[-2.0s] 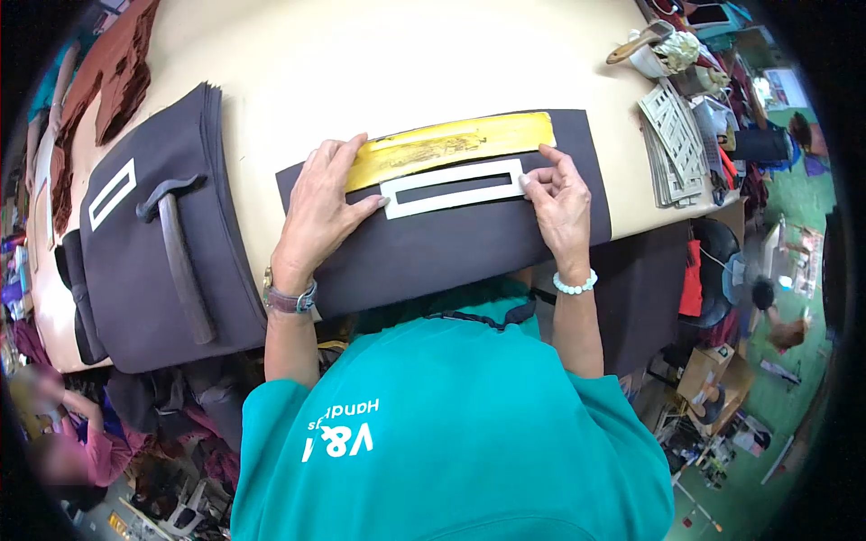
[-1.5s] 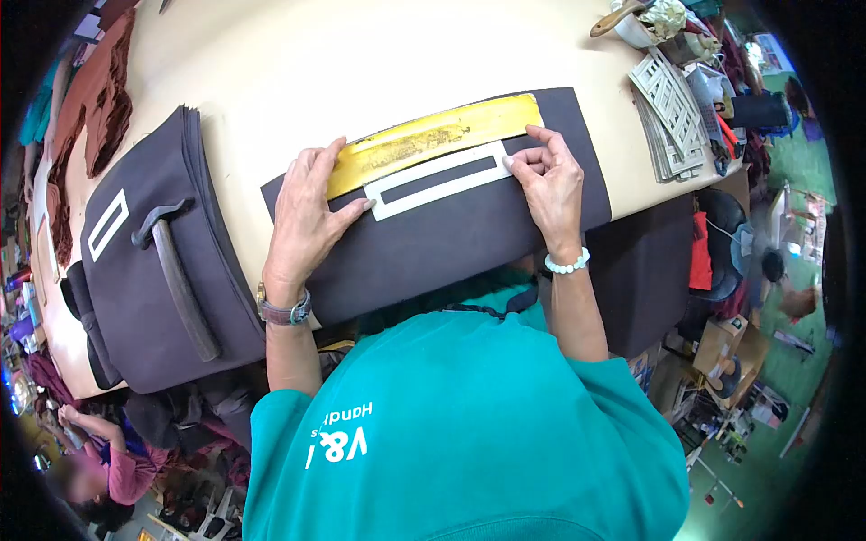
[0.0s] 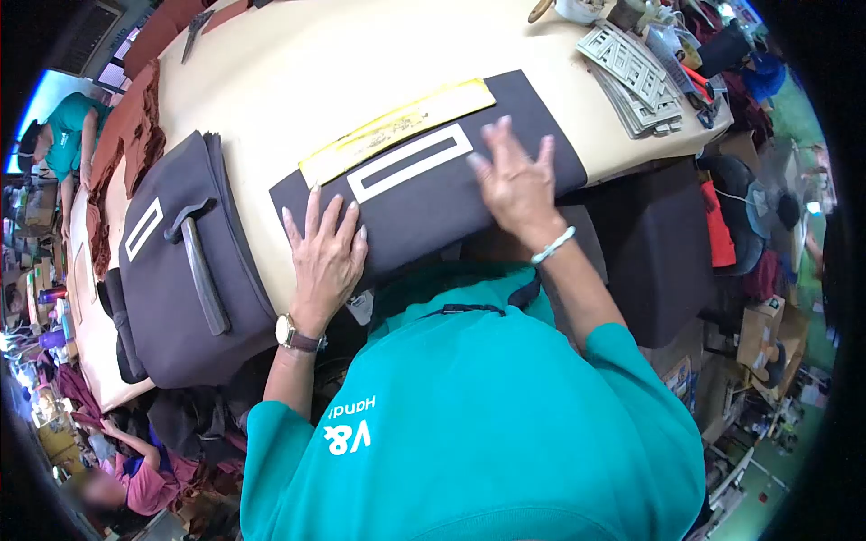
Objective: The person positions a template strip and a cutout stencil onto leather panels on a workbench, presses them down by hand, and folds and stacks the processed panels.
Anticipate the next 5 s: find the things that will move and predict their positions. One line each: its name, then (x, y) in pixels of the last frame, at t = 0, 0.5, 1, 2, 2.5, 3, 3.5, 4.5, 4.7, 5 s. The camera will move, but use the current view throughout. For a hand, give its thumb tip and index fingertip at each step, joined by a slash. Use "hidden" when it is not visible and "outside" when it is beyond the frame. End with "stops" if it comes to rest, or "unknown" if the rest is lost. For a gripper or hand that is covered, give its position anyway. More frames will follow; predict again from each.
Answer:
yellow template strip: (396, 126) (501, 109) (570, 80) stops
dark leather panel: (422, 210) (422, 210) (431, 201) (200, 284) (192, 281) stops
white rectangular cutout frame: (410, 162) (410, 162) (399, 171) (142, 230) (140, 228) (141, 237) stops
hammer: (200, 266) (200, 266) (200, 266) hidden hidden hidden (261, 193) (199, 277) (199, 277) (208, 271)
left hand: (357, 233)/(352, 205) (326, 223)/(290, 204) (307, 241)/(300, 218) (118, 281)/(110, 269) (123, 231)/(109, 237) (162, 199)/(147, 204) (162, 198)/(149, 206) (159, 230)/(151, 205) (168, 228)/(155, 205) (170, 214)/(156, 204)
right hand: (466, 162)/(494, 123) (459, 107)/(462, 91) (525, 123)/(533, 123) (187, 184)/(186, 161) (189, 186)/(188, 167) (211, 210)/(178, 180) (262, 119)/(251, 91) (265, 157)/(257, 141) (203, 214)/(197, 206) (197, 217)/(197, 212)

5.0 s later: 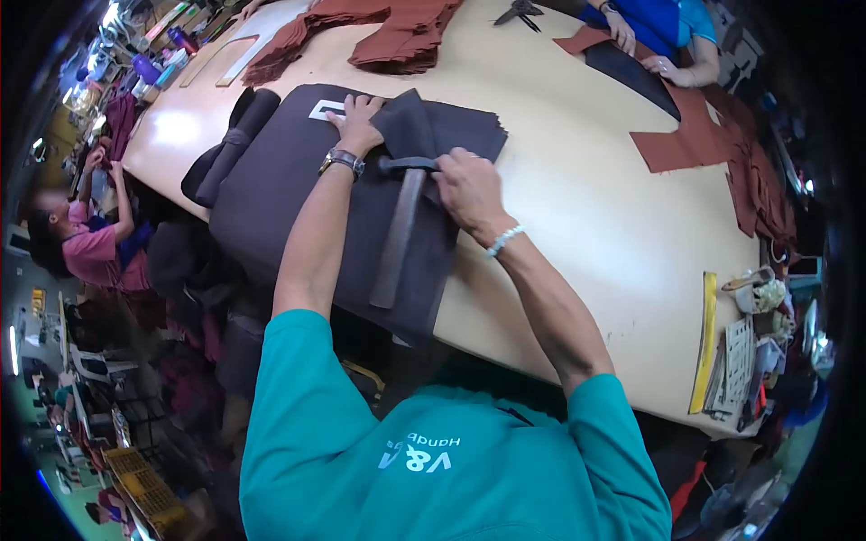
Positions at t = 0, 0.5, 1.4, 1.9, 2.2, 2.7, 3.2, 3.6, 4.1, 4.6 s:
dark leather panel: (359, 210) (362, 189) (376, 205) stops
hammer: (402, 227) (366, 292) (425, 216) stops
dark leather panel: (654, 493) (654, 493) (654, 493) (654, 493) (654, 495) (725, 480) (653, 327) (592, 316) (601, 347) (589, 340)
left hand: (385, 125)/(380, 101) (425, 126)/(378, 99) (452, 131)/(426, 84) (567, 333)/(570, 294) (568, 335)/(574, 298) (643, 391)/(659, 338) (586, 332)/(573, 307) (534, 328)/(534, 285) (603, 395)/(620, 349) (601, 400)/(615, 354)
right hand: (440, 177)/(445, 174) (388, 231)/(385, 224) (691, 456)/(693, 455) (693, 443)/(689, 444) (685, 444)/(681, 449) (740, 499)/(746, 478) (637, 311)/(637, 282) (628, 355)/(658, 332) (688, 382)/(698, 371) (715, 344)/(730, 332)

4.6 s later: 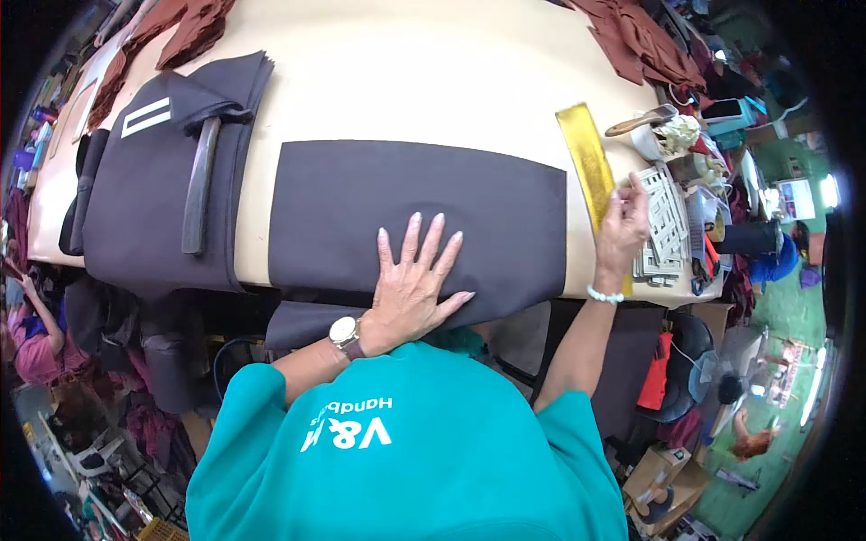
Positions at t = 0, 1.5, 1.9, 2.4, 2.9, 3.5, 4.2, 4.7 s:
yellow template strip: (598, 193) (442, 175) (445, 182) (446, 173) (451, 164) stops
dark leather panel: (417, 230) (431, 240) (435, 247) (441, 241) stops
left hand: (466, 296)/(458, 236) (389, 204)/(367, 155) (383, 213)/(355, 169) (372, 211)/(355, 172) (376, 201)/(360, 166) (377, 202)/(361, 167) (375, 201)/(358, 162) (376, 201)/(365, 163)
right hand: (610, 194)/(627, 175) (530, 241)/(565, 221) (537, 250)/(568, 229) (544, 203)/(562, 187) (530, 205)/(544, 188) stops

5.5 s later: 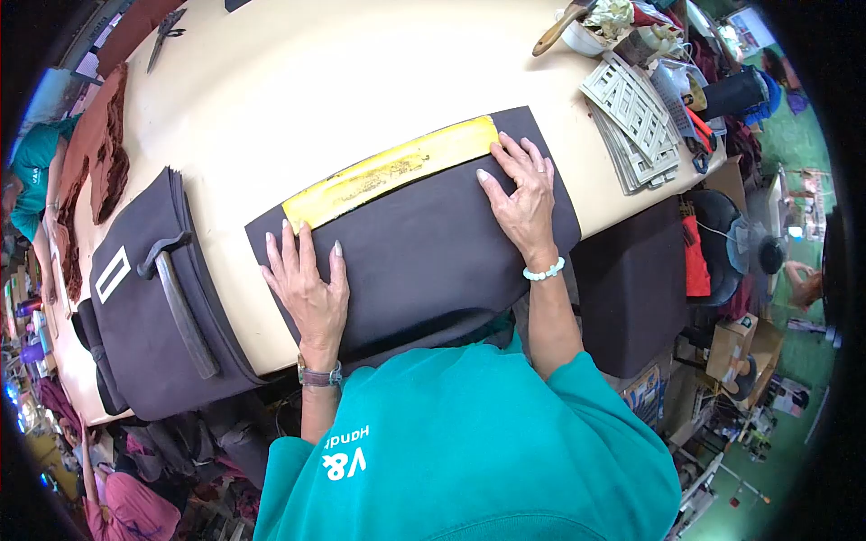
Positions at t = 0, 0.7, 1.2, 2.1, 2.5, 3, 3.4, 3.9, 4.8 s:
white rectangular cutout frame: hidden hidden hidden hidden hidden (612, 74) (632, 75) (447, 153) (402, 207)
left hand: (335, 250)/(304, 223) (334, 252)/(302, 225) (332, 251)/(302, 226) (334, 236)/(318, 205) (347, 234)/(330, 202) (351, 237)/(334, 202) (351, 231)/(334, 200) (317, 210)/(318, 200) (332, 233)/(309, 186)
right hand: (482, 176)/(494, 148) (483, 175)/(490, 144) (482, 176)/(492, 145) (503, 144)/(505, 133) (620, 68)/(621, 65) (629, 61)/(622, 58) (653, 58)/(650, 47) (529, 157)/(525, 141) (467, 188)/(465, 173)

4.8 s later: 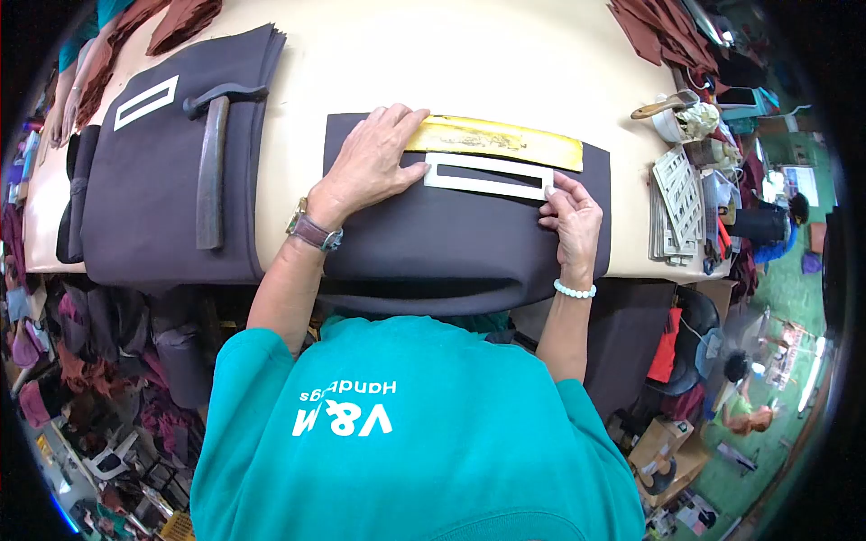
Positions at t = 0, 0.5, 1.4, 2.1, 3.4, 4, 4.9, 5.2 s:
yellow template strip: (492, 138) (492, 138) (492, 138) (492, 138) (544, 143) (624, 171) stops
dark leather panel: (460, 227) (460, 227) (460, 227) (460, 227) (460, 227) (477, 217) (152, 226) (182, 201)
white rectangular cutout frame: (489, 176) (488, 175) (486, 173) (488, 174) (488, 174) (485, 188) (102, 103) (143, 98)
left hand: (422, 163)/(423, 111) (422, 164)/(428, 111) (419, 179)/(436, 164) (398, 190)/(435, 169) (373, 192)/(346, 152) (364, 197)/(368, 167) (47, 164)/(47, 142) (101, 142)/(101, 130)
right hand: (549, 188)/(549, 176) (551, 184)/(561, 169) (547, 188)/(546, 184) (540, 192)/(557, 162) (519, 148)/(520, 129) (586, 222)/(596, 222) (187, 62)/(227, 3) (212, 68)/(241, 9)

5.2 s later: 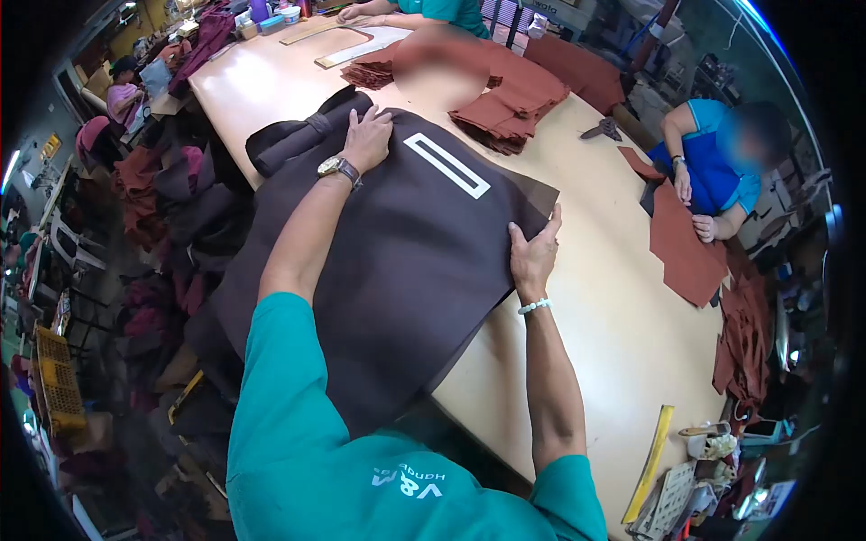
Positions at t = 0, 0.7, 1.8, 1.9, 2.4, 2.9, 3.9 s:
hammer: hidden hidden (550, 353) (513, 340) (460, 292) (468, 301) (468, 301)
dark leather panel: (392, 264) (406, 263) (423, 252) stops
left hand: (380, 136)/(385, 126) (468, 170)/(444, 138) (483, 191)/(454, 151) (483, 192)/(454, 153) (480, 190)/(456, 153) (478, 171)/(480, 128) (577, 420)/(596, 402)
right hand: (515, 224)/(563, 207) (514, 227)/(560, 208) (588, 317)/(616, 290) (566, 290)/(596, 256) (504, 268)/(530, 232) outside outside

